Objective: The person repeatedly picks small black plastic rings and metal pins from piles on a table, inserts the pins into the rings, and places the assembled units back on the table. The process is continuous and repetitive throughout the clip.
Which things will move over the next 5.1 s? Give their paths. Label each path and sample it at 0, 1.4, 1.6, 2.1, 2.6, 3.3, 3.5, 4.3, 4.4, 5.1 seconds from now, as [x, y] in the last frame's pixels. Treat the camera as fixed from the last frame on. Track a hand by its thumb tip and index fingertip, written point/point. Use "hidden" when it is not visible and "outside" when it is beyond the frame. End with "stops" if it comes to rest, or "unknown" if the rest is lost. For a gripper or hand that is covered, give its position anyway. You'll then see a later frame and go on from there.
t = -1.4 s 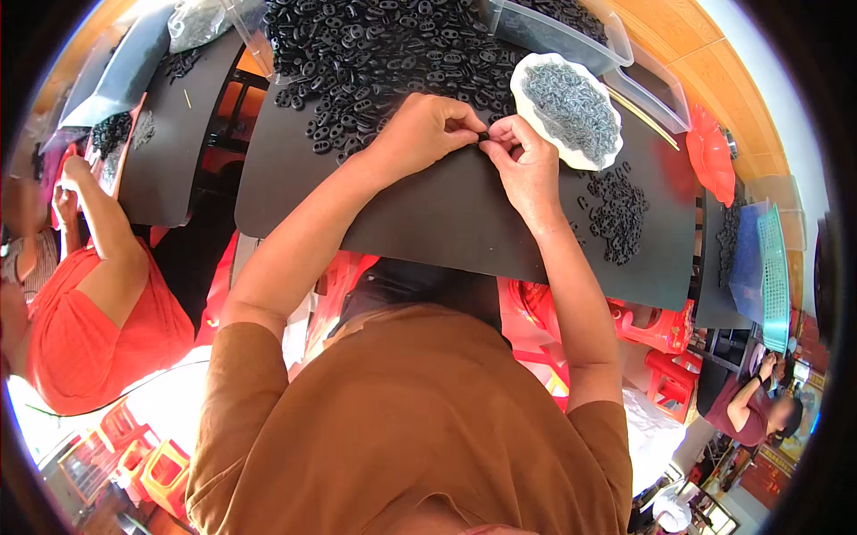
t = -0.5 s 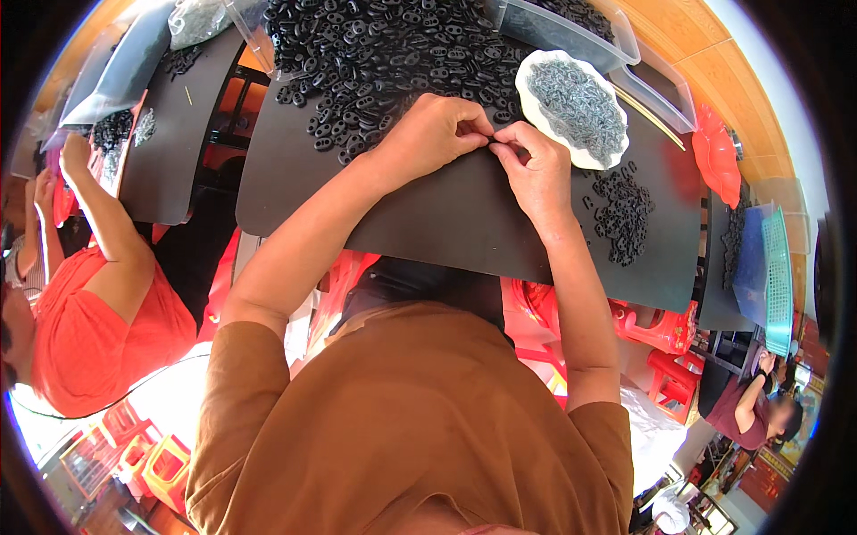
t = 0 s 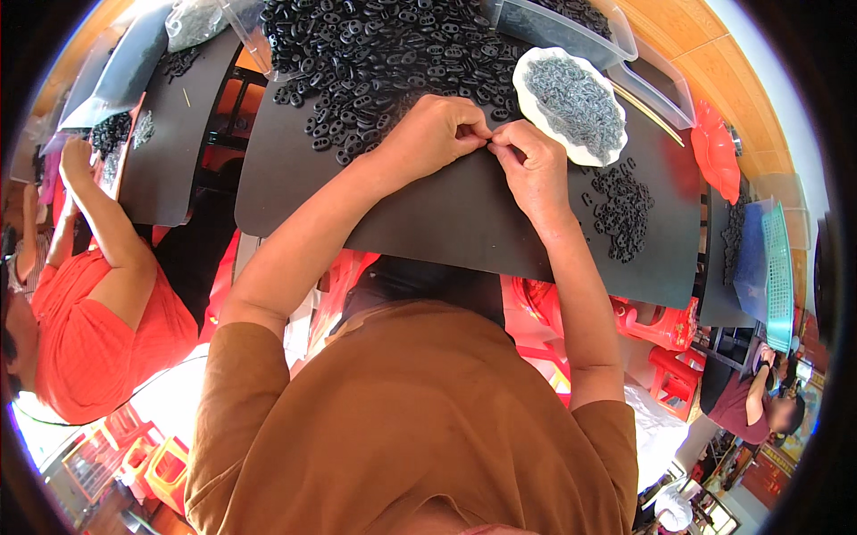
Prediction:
left hand: [479, 139]/[483, 133] [479, 124]/[487, 112] [493, 124]/[499, 107] [458, 105]/[464, 93] [405, 150]/[407, 131] [491, 121]/[490, 123] [533, 96]/[535, 95] [536, 98]/[537, 99] [535, 97]/[537, 99] [535, 96]/[533, 86]
right hand: [493, 146]/[503, 144] [545, 111]/[548, 104] [544, 109]/[547, 107] [557, 96]/[560, 94] [558, 99]/[556, 93] [551, 101]/[550, 96] [547, 103]/[547, 97] [540, 110]/[545, 98] [539, 107]/[543, 95] [547, 99]/[547, 95]

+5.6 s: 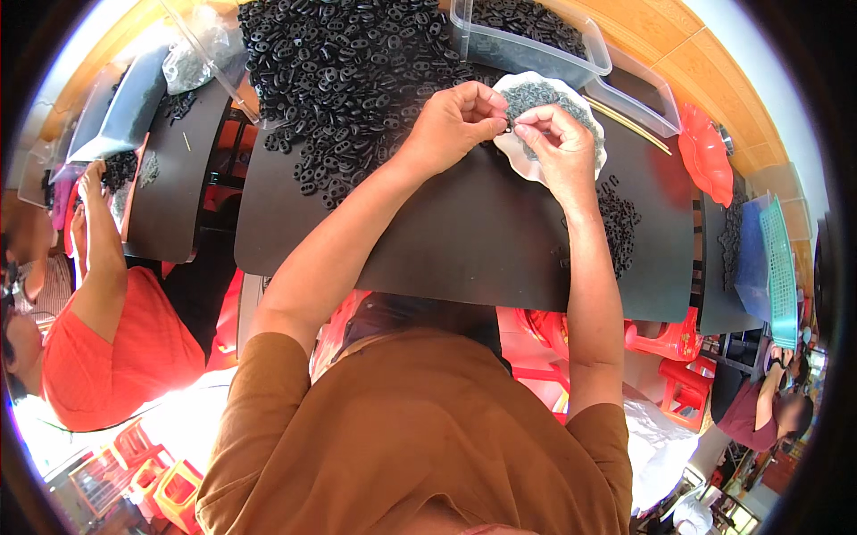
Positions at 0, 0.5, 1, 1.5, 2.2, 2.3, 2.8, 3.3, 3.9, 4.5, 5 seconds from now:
left hand: [503, 123]/[502, 112] [501, 124]/[501, 112] [500, 125]/[500, 114] [501, 128]/[500, 118] [499, 125]/[495, 116] [500, 127]/[497, 117] [504, 131]/[501, 122] [500, 117]/[501, 106] [434, 151]/[440, 136] [462, 138]/[466, 129] [465, 140]/[468, 131]
right hand: [517, 127]/[520, 123] [517, 132]/[520, 126] [517, 132]/[521, 128] [514, 134]/[517, 129] [516, 133]/[516, 128] [516, 130]/[517, 129] [515, 123]/[521, 133] [507, 127]/[510, 125] [468, 161]/[476, 158] [481, 145]/[485, 143] [491, 139]/[493, 137]

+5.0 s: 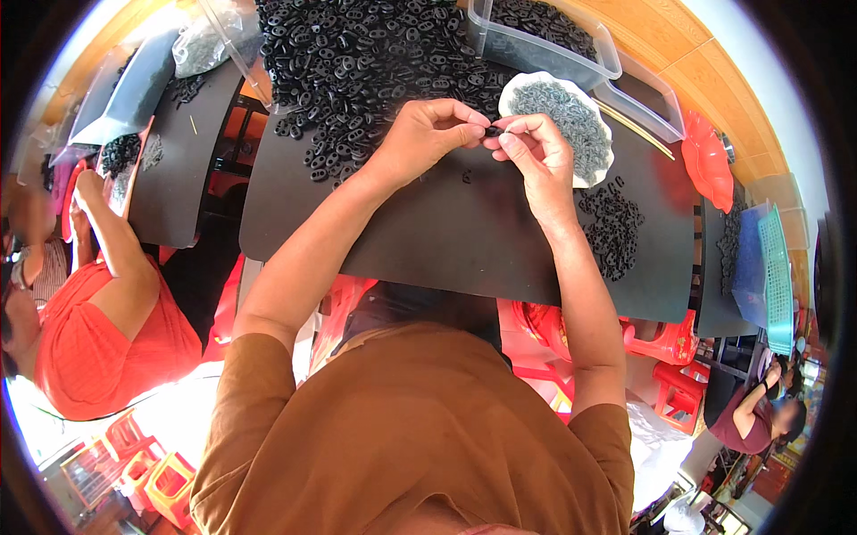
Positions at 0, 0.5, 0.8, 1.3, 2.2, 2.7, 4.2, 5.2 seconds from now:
right hand: [505, 134]/[507, 132] [492, 145]/[497, 142] [499, 140]/[504, 138] [494, 144]/[500, 140] stops

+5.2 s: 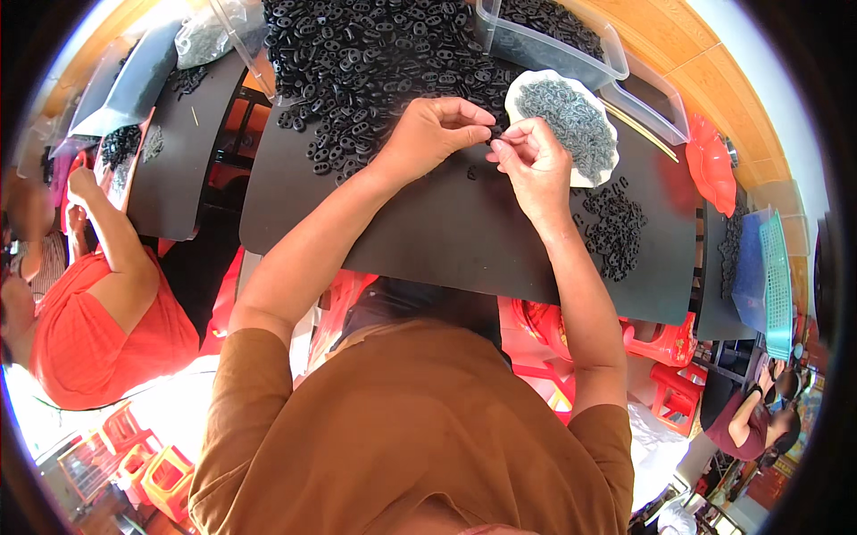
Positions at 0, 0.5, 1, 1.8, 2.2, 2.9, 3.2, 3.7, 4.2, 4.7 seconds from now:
black plastic ring: [494, 132] [489, 147] [488, 149] [488, 150] [488, 149] [488, 147] [488, 146] [496, 132] [496, 134] [482, 141]
left hand: [486, 132]/[488, 122] [481, 148]/[487, 135] [481, 152]/[489, 136] [479, 151]/[482, 145] [476, 150]/[479, 144] [479, 150]/[483, 142] [479, 144]/[482, 138] [484, 131]/[488, 124] [486, 134]/[489, 125] [470, 136]/[478, 126]

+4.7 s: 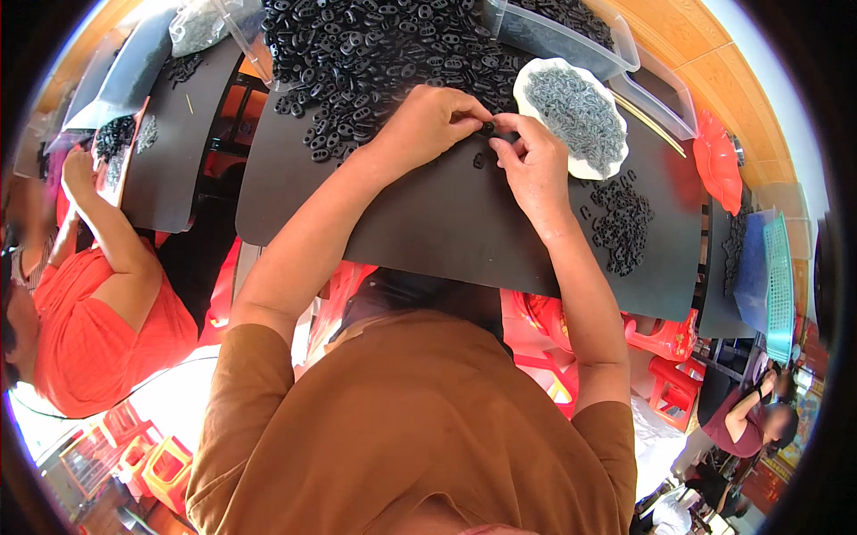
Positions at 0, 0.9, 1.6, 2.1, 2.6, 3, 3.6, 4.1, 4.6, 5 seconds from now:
black plastic ring: [489, 128] [489, 136] [489, 138] [493, 131] [507, 119] [509, 120] [504, 109] [502, 107] [504, 112] [508, 116]
left hand: [476, 123]/[485, 113] [479, 137]/[482, 132] [479, 137]/[479, 132] [483, 131]/[481, 126] [502, 123]/[504, 117] [502, 122]/[502, 121] [493, 103]/[501, 107] [491, 101]/[499, 106] [492, 105]/[498, 111] [495, 112]/[497, 116]
right hand: [496, 142]/[501, 119] [493, 145]/[499, 139] [494, 145]/[497, 139] [496, 138]/[500, 136] [510, 123]/[517, 117] [506, 126]/[510, 131] [507, 127]/[509, 130] [508, 129]/[510, 135] stops

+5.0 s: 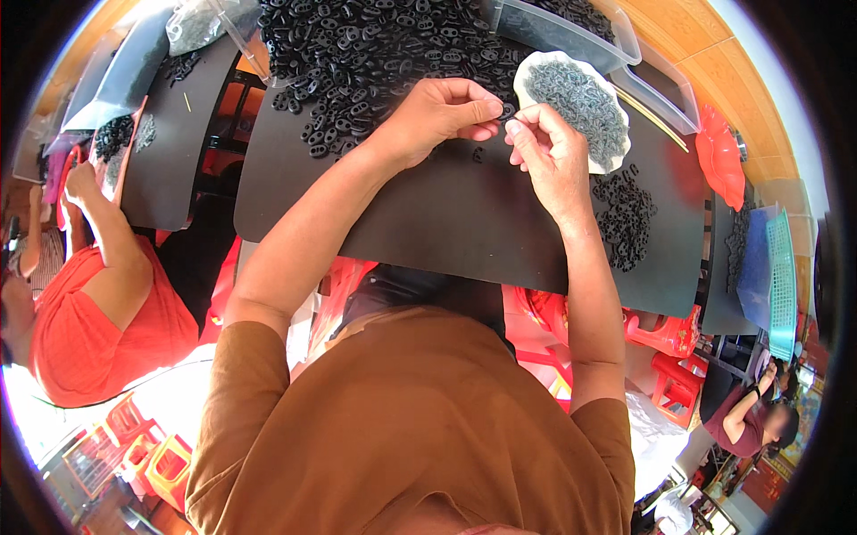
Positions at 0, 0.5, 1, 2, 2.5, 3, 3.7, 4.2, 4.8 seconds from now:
black plastic ring: [508, 110] [507, 114] [508, 115] [491, 125] [483, 120] [489, 106] [495, 100] [495, 105] [490, 119]
left hand: [495, 105]/[497, 110] [498, 115]/[500, 109] [499, 116]/[501, 112] [480, 124]/[484, 116] [471, 118]/[474, 111] [481, 107]/[481, 100] [484, 102]/[488, 93] [488, 109]/[490, 102] [478, 119]/[482, 114]
right hand: [510, 126]/[513, 131] [508, 125]/[510, 129] [507, 126]/[510, 129] [492, 137]/[496, 121] [473, 140]/[492, 134] [489, 117]/[492, 119] [502, 113]/[504, 114] [500, 115]/[504, 117] [491, 126]/[495, 112]

